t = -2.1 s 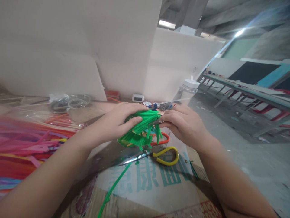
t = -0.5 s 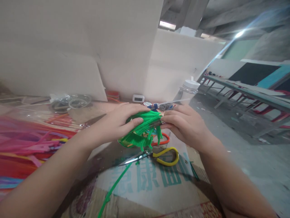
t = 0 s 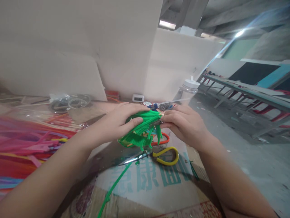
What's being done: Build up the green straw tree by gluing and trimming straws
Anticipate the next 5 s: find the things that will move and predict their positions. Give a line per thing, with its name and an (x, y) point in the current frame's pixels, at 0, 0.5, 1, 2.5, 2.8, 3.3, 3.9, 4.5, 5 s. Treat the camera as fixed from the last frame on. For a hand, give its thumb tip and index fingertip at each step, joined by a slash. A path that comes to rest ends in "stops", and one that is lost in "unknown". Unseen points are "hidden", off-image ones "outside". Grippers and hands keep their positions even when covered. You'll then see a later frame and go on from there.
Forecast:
green straw tree: (141, 130) (140, 129) (140, 129) (135, 125) (134, 125) (132, 124) (131, 129) (136, 128) (137, 130)
small metal snips: (160, 123) (160, 123) (159, 123) (160, 118) (153, 123) (158, 114) (154, 145) (153, 141) (152, 141)
left hand: (145, 121)/(152, 111) (144, 121)/(152, 110) (145, 121)/(152, 111) (137, 114)/(143, 105) (137, 112)/(141, 103) (131, 111)/(132, 103) (135, 119)/(139, 103) (142, 120)/(141, 111) (141, 118)/(141, 110)
right hand: (160, 126)/(161, 123) (158, 127)/(160, 123) (159, 126)/(160, 123) (160, 121)/(159, 113) (155, 125)/(153, 118) (163, 119)/(155, 113) (156, 141)/(149, 150) (154, 140)/(147, 146) (152, 141)/(147, 146)

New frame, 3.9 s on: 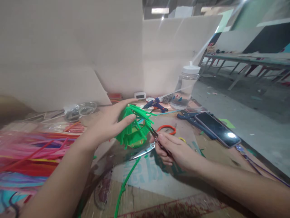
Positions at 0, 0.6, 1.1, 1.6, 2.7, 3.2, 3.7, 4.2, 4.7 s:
green straw tree: (133, 126) (137, 124) (138, 126) (139, 126) (139, 126) (140, 127) (140, 127) (135, 121) (129, 126)
small metal snips: (157, 138) (155, 134) (155, 135) (155, 134) (156, 133) (155, 136) (155, 135) (163, 117) (165, 120)
left hand: (134, 116)/(136, 101) (141, 116)/(140, 107) (140, 114)/(139, 106) (141, 114)/(139, 107) (141, 114)/(139, 108) (143, 117)/(141, 109) (143, 116)/(142, 109) (133, 109)/(135, 101) (127, 105)/(131, 99)
right hand: (157, 134)/(153, 143) (156, 133)/(152, 140) (154, 134)/(151, 140) (155, 133)/(151, 139) (156, 134)/(150, 136) (155, 134)/(152, 140) (154, 135)/(152, 141) (163, 122)/(156, 118) (164, 123)/(159, 118)

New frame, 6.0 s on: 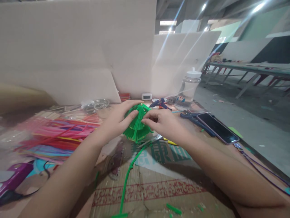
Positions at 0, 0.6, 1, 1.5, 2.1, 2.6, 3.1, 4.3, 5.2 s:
green straw tree: (138, 124) (138, 121) (139, 120) (144, 120) (150, 120) (151, 122) (152, 123) (153, 124) (155, 125)
small metal snips: hidden hidden (170, 118) (168, 114) (162, 114) (161, 117) (159, 118) (160, 120) (161, 122)
left hand: (139, 112)/(145, 103) (134, 108)/(138, 101) (136, 107)/(140, 101) (142, 108)/(149, 102) (153, 108)/(162, 103) (154, 109)/(163, 105) (156, 111)/(164, 107) (155, 111)/(165, 107) (158, 113)/(168, 109)
right hand: (143, 121)/(143, 125) (157, 107)/(152, 108) (170, 108)/(165, 109) (169, 116)/(166, 116) (169, 113)/(163, 111) (169, 115)/(164, 115) (168, 117)/(164, 116) (171, 117)/(163, 116) (172, 116)/(164, 118)

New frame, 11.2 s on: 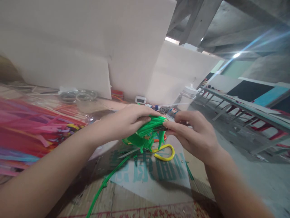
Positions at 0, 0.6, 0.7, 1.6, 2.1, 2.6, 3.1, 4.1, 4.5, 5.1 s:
right hand: (170, 128)/(166, 125) (168, 129)/(162, 129) (168, 129)/(162, 128) (165, 129)/(161, 129) (169, 128)/(163, 128) (168, 127)/(163, 128) (166, 129)/(163, 128) (166, 130)/(160, 130) (164, 130)/(161, 129) (162, 132)/(159, 130)

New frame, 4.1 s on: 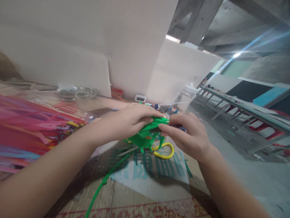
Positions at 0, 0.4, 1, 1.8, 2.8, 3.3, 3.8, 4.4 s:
small metal snips: (156, 130) (156, 130) (156, 131) (156, 131) (156, 131) (157, 130) (164, 127) (158, 128)
left hand: (152, 121)/(165, 118) (153, 121)/(165, 118) (154, 120)/(166, 118) (153, 122)/(166, 118) (154, 121)/(166, 119) (155, 121)/(168, 119) (148, 115)/(161, 112) (152, 118)/(166, 116)
right hand: (166, 129)/(161, 128) (164, 128)/(162, 127) (162, 131)/(159, 128) (163, 130)/(161, 129) (162, 132)/(160, 129) (162, 130)/(161, 129) (167, 130)/(163, 122) (164, 128)/(162, 126)

